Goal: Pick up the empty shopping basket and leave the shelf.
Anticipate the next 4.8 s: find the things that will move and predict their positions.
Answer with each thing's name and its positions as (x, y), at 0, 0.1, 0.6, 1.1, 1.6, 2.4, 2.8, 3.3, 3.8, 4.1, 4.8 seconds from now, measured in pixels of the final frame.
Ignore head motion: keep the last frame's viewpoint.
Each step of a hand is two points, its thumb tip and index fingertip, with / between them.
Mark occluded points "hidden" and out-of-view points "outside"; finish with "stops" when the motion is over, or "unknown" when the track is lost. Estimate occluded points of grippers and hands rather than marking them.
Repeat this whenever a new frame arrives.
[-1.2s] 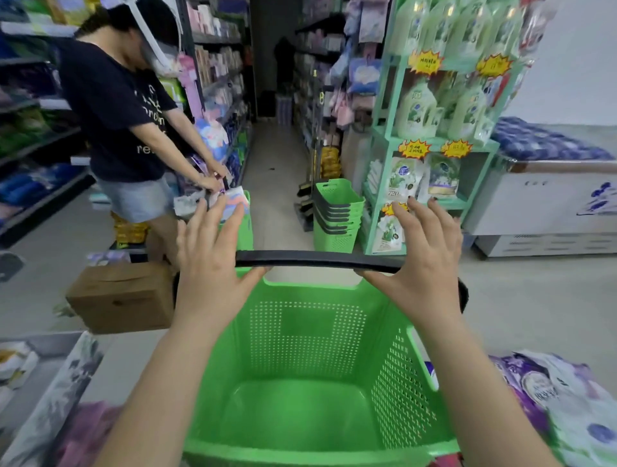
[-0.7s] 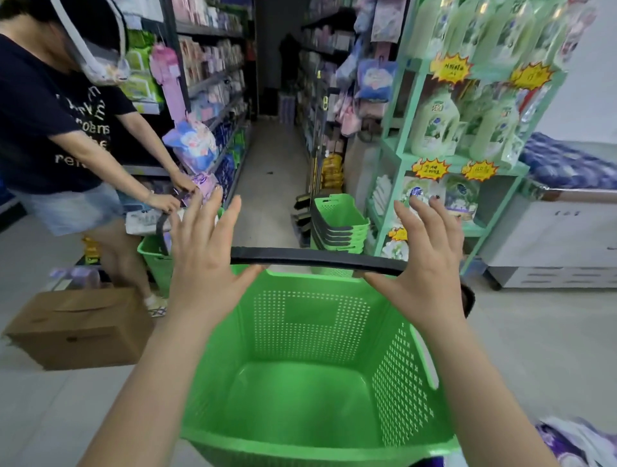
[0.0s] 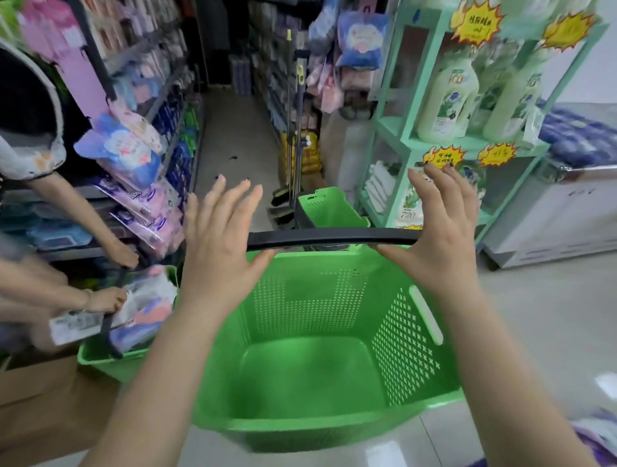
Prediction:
empty green shopping basket: (323, 337) (313, 310) (309, 240) (302, 220) (279, 212) (358, 203) (448, 215) (539, 213) (600, 203) outside outside
left hand: (271, 247)/(255, 187) (270, 233)/(257, 183) (290, 202)/(285, 200) (279, 220)/(280, 210) (258, 212)/(260, 205) (343, 192)/(350, 184) (444, 186)/(444, 187) (545, 181)/(546, 181) (608, 177)/(616, 176) outside outside
right hand: (373, 246)/(411, 175) (360, 229)/(394, 165) (344, 209)/(354, 171) (328, 215)/(329, 195) (302, 211)/(305, 196) (388, 207)/(402, 189) (485, 216)/(505, 203) (594, 212)/(614, 208) outside outside outside

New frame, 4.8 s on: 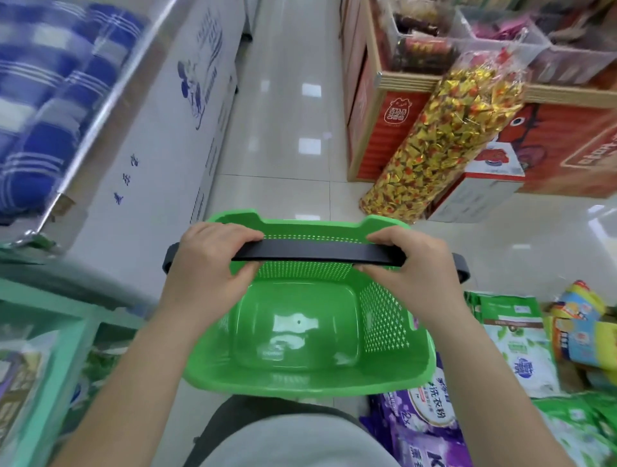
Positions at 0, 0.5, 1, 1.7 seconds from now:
empty green shopping basket: (308, 304) (291, 209) (301, 210) (308, 229)
left hand: (254, 264)/(257, 239) (255, 196)/(262, 179) (272, 213)/(276, 205) (291, 231)/(292, 229)
right hand: (357, 266)/(364, 240) (329, 202)/(335, 188) (326, 216)/(327, 213) (326, 235)/(327, 231)

